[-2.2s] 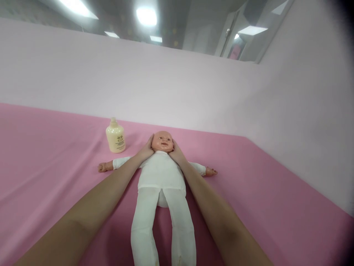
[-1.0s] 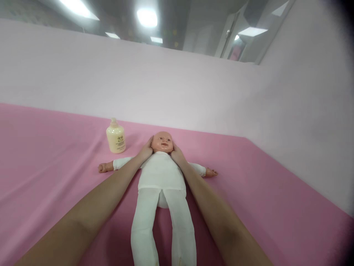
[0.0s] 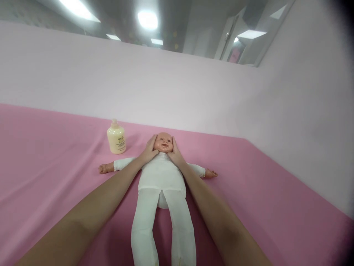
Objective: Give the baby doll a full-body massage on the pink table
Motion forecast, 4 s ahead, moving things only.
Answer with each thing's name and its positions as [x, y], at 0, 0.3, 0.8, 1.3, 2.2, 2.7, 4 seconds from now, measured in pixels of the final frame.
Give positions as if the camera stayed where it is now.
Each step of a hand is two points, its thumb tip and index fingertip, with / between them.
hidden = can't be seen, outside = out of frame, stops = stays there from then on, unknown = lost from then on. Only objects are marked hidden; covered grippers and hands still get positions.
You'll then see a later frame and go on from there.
left hand: [160, 149]/[157, 134] [159, 141]/[160, 133] stops
right hand: [164, 151]/[172, 135] [165, 147]/[168, 134] [168, 141]/[167, 132] [167, 141]/[172, 135] [169, 140]/[172, 135] [172, 140]/[169, 136] [174, 138]/[167, 136]

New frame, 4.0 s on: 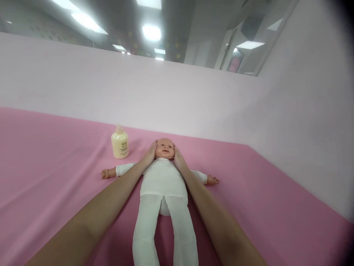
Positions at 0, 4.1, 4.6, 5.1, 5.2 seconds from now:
baby doll in white outfit: [164, 186] hidden [168, 189] [168, 192] [168, 193]

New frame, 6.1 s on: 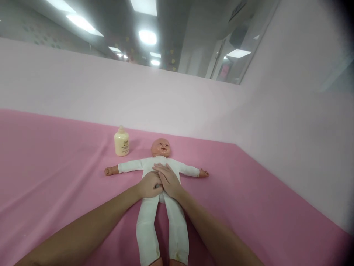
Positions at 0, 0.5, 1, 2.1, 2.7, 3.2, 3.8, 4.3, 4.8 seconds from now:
left hand: [161, 186]/[164, 191] [164, 180]/[166, 188] [155, 165]/[158, 159] [153, 164]/[154, 157] [161, 174]/[162, 182] [155, 165]/[158, 158] [153, 162]/[155, 156] [154, 167]/[155, 157] [156, 178]/[165, 183]
right hand: [160, 171]/[152, 168] [162, 166]/[162, 158] [163, 168]/[171, 160] [165, 167]/[170, 182] [162, 168]/[158, 162] [160, 171]/[169, 161] [160, 178]/[152, 177] [167, 166]/[170, 177] [161, 170]/[155, 165]

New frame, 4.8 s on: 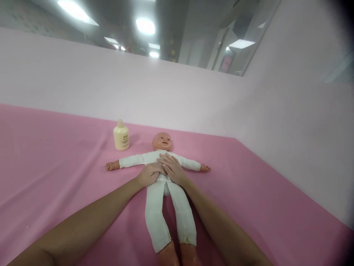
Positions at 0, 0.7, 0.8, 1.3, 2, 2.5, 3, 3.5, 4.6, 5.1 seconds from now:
left hand: [159, 171]/[167, 176] [156, 160]/[160, 152] [156, 159]/[159, 152] [161, 162]/[167, 157] [156, 170]/[159, 177] [158, 167]/[161, 173] [158, 161]/[163, 155] [153, 157]/[154, 151] [158, 160]/[160, 153] [163, 164]/[170, 160]
right hand: [163, 164]/[157, 159] [167, 164]/[167, 160] [166, 165]/[163, 162] [164, 167]/[163, 177] [166, 163]/[158, 160] [164, 162]/[165, 152] [164, 168]/[159, 162] [175, 158]/[178, 170] [171, 162]/[168, 158] [167, 166]/[168, 180]

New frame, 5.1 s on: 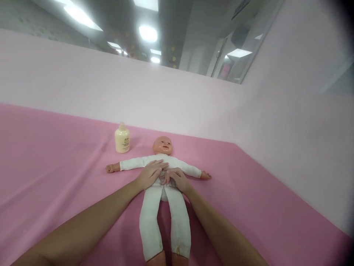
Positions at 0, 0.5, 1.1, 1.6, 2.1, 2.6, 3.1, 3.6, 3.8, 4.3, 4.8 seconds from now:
left hand: [162, 168]/[169, 164] [154, 160]/[159, 156] [163, 173]/[169, 176] [158, 168]/[165, 162] [156, 164]/[158, 155] [163, 177]/[169, 179] [155, 163]/[159, 157] [155, 163]/[158, 156] [159, 167]/[161, 173] [162, 170]/[163, 175] [155, 163]/[159, 156]
right hand: [166, 170]/[167, 184] [174, 163]/[172, 168] [163, 165]/[159, 158] [161, 176]/[155, 176] [169, 164]/[170, 173] [162, 166]/[156, 161] [164, 170]/[162, 175] [165, 167]/[173, 174] [172, 162]/[171, 165] [164, 166]/[161, 158] [158, 176]/[156, 182]

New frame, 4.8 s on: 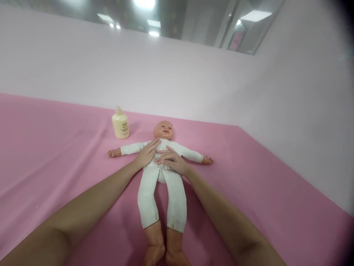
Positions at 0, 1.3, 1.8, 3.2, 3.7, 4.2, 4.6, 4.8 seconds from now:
left hand: [157, 147]/[161, 141] [160, 149]/[164, 154] [161, 150]/[166, 146] [158, 147]/[164, 147] [163, 150]/[169, 148] [166, 155]/[168, 165] [166, 156]/[169, 163] [160, 150]/[166, 152]
right hand: [160, 160]/[158, 166] [165, 154]/[172, 145] [161, 155]/[163, 164] [161, 156]/[158, 161] [166, 147]/[173, 159] [176, 143]/[173, 141] [167, 148]/[162, 143] [172, 146]/[169, 142]

